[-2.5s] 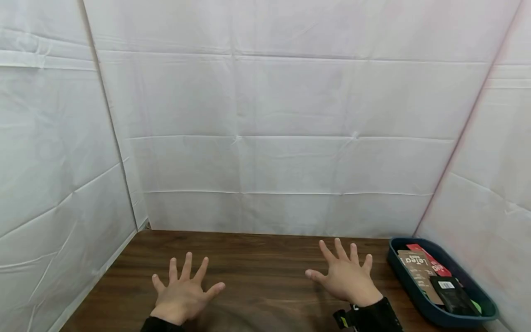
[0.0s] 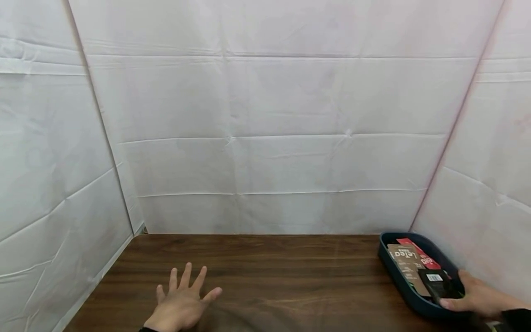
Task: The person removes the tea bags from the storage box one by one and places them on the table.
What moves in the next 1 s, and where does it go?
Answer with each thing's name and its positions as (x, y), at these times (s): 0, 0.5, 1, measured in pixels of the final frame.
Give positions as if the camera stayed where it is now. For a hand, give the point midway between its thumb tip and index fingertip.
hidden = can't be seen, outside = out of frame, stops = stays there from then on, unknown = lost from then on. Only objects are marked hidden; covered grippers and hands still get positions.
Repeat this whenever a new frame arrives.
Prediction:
brown LeTea packet: (408, 267) (417, 265) (434, 264)
red LeTea packet: (421, 255) (430, 254) (450, 252)
black and red tea sachet: (439, 285) (449, 282) (472, 281)
left hand: (219, 274) (263, 271) (322, 269)

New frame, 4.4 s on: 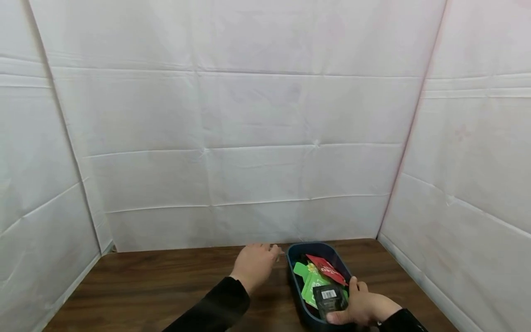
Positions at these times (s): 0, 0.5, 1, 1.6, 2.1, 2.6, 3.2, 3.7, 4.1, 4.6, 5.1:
brown LeTea packet: (280, 252) (235, 247) (198, 252) (155, 257) (134, 262) (133, 271) (113, 279) stops
left hand: (278, 252) (236, 246) (202, 245) (164, 253) (139, 261) (136, 275) (132, 281) (128, 285) (131, 287) (133, 284) (157, 261)

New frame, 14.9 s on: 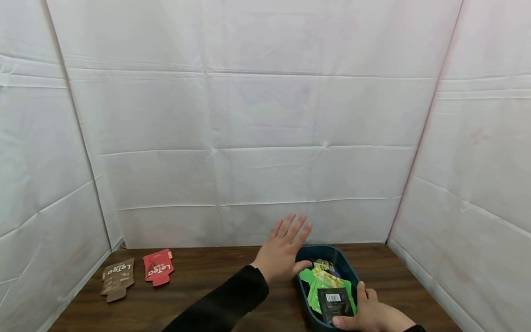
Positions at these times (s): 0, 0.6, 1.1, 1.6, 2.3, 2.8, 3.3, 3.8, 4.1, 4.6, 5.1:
black and red tea sachet: (335, 303) (335, 303) (335, 304) (339, 302) (343, 299) (336, 286) (291, 246) (237, 231) (213, 234) (199, 251) (194, 257)
left hand: (311, 241) (338, 276) (337, 294) (332, 301) (334, 296) (322, 278) (287, 250) (236, 241) (216, 242) (203, 256) (189, 257)

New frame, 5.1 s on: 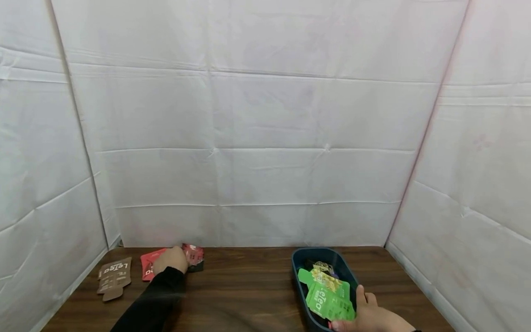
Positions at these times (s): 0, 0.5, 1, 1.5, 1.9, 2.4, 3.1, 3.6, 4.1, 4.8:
green LeTea packet: (329, 301) (329, 301) (329, 301) (329, 301) (329, 301) (340, 303) (342, 302) (342, 297) (331, 287) (284, 250)
left hand: (187, 257) (187, 261) (220, 251) (278, 244) (323, 267) (332, 291) (319, 305) (318, 297) (311, 279) (279, 251)

